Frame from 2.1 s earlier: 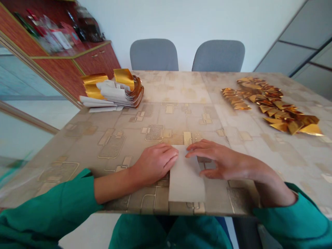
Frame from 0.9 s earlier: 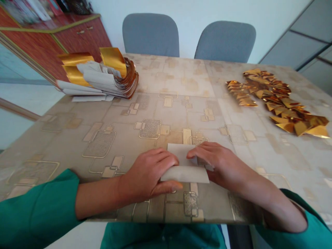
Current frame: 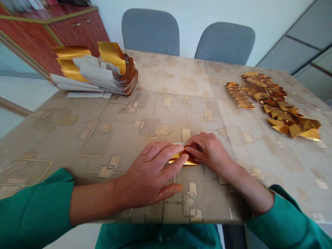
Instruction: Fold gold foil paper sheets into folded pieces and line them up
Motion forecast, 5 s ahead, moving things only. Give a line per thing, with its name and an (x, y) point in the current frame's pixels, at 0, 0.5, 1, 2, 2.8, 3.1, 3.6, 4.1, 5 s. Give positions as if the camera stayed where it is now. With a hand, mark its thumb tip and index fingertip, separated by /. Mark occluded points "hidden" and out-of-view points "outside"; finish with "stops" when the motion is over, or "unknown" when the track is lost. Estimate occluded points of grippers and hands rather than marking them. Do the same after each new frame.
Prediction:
left hand: (184, 188)/(186, 156) (185, 203)/(188, 163) (185, 203)/(187, 160) (184, 201)/(189, 163) (179, 203)/(189, 163) (172, 202)/(186, 164) (153, 188)/(167, 167) (174, 170)/(175, 165) (178, 166)/(173, 161)
right hand: (186, 147)/(189, 151) (189, 142)/(191, 148) (191, 142)/(192, 147) (190, 142)/(190, 146) (195, 174)/(189, 165) (194, 175)/(189, 166) (190, 173)/(189, 171) (197, 168)/(192, 166) (188, 158)/(187, 159)

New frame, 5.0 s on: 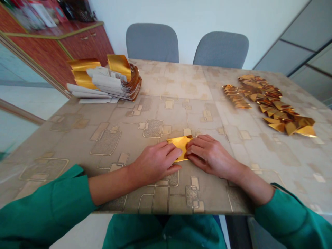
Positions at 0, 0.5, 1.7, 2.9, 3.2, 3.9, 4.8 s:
left hand: (181, 163)/(176, 158) (180, 160)/(176, 157) (180, 153)/(182, 143) (188, 189)/(184, 153) (186, 188)/(184, 153) (173, 182)/(176, 151) (167, 182)/(174, 153)
right hand: (190, 156)/(188, 156) (186, 159)/(188, 156) (187, 145)/(189, 146) (187, 144)/(192, 146) (188, 141)/(189, 137) (190, 144)/(187, 144) (194, 152)/(192, 152)

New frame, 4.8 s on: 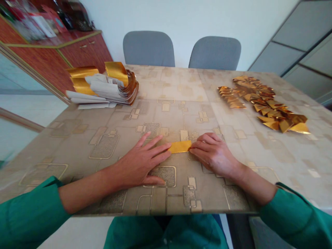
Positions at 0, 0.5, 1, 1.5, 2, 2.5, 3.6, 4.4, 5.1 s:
left hand: (165, 183)/(171, 154) (165, 181)/(173, 154) (176, 154)/(174, 153) (175, 151)/(173, 154) (175, 150)/(172, 152) (175, 152)/(170, 153) (174, 150)/(174, 147) (180, 161)/(177, 155) (176, 152)/(173, 153)
right hand: (191, 152)/(189, 153) (192, 151)/(186, 147) (183, 150)/(184, 151) (185, 152)/(186, 155) (186, 149)/(186, 154) (185, 150)/(186, 152) (186, 151)/(187, 149) (183, 157)/(186, 156) (187, 152)/(190, 157)

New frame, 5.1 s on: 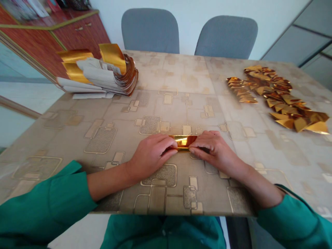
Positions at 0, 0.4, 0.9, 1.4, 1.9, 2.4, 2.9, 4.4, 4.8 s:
left hand: (177, 150)/(174, 150) (177, 149)/(175, 149) (176, 147)/(174, 148) (182, 156)/(184, 153) (163, 159)/(173, 154) (166, 159)/(172, 155) (169, 161)/(177, 154) (178, 159)/(180, 156) (175, 161)/(177, 160)
right hand: (189, 150)/(192, 155) (188, 149)/(191, 151) (188, 147)/(192, 150) (188, 145)/(191, 150) (188, 146)/(191, 149) (194, 154)/(189, 150) (191, 162)/(186, 156) (192, 145)/(188, 141) (189, 148)/(191, 152)

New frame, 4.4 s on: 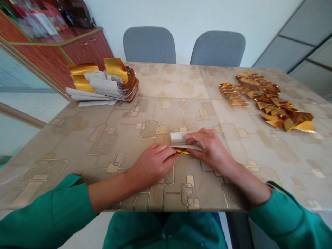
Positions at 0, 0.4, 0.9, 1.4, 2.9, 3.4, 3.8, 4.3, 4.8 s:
gold foil paper sheet with white back: (184, 143) (183, 145) (184, 149) (186, 151) (187, 152) stops
left hand: (175, 159)/(177, 156) (172, 160)/(174, 160) (182, 173)/(181, 152) (180, 169)/(180, 153) (178, 159)/(178, 155) (179, 159)/(178, 156) (178, 159)/(177, 155) (177, 158)/(182, 148) (176, 161)/(180, 151)
right hand: (188, 146)/(185, 141) (186, 148)/(187, 152) (189, 152)/(186, 154) (203, 152)/(195, 150) (185, 142)/(182, 138) (184, 142)/(183, 141) (186, 143)/(189, 147) (190, 152)/(185, 151) (192, 154)/(192, 149)

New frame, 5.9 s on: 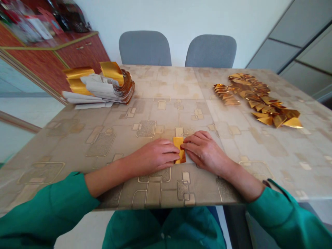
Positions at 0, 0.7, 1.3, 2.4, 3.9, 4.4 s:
gold foil paper sheet with white back: (181, 150) (183, 148) (183, 146) (183, 143) stops
left hand: (177, 163)/(181, 161) (180, 156)/(179, 157) (178, 159)/(180, 158) (180, 152)/(181, 154) (181, 149)/(177, 148) (180, 155)/(186, 155)
right hand: (186, 151)/(181, 150) (184, 169)/(187, 162) (186, 166)/(184, 163) (185, 162)/(187, 156) (188, 153)/(193, 153) (189, 153)/(193, 154)

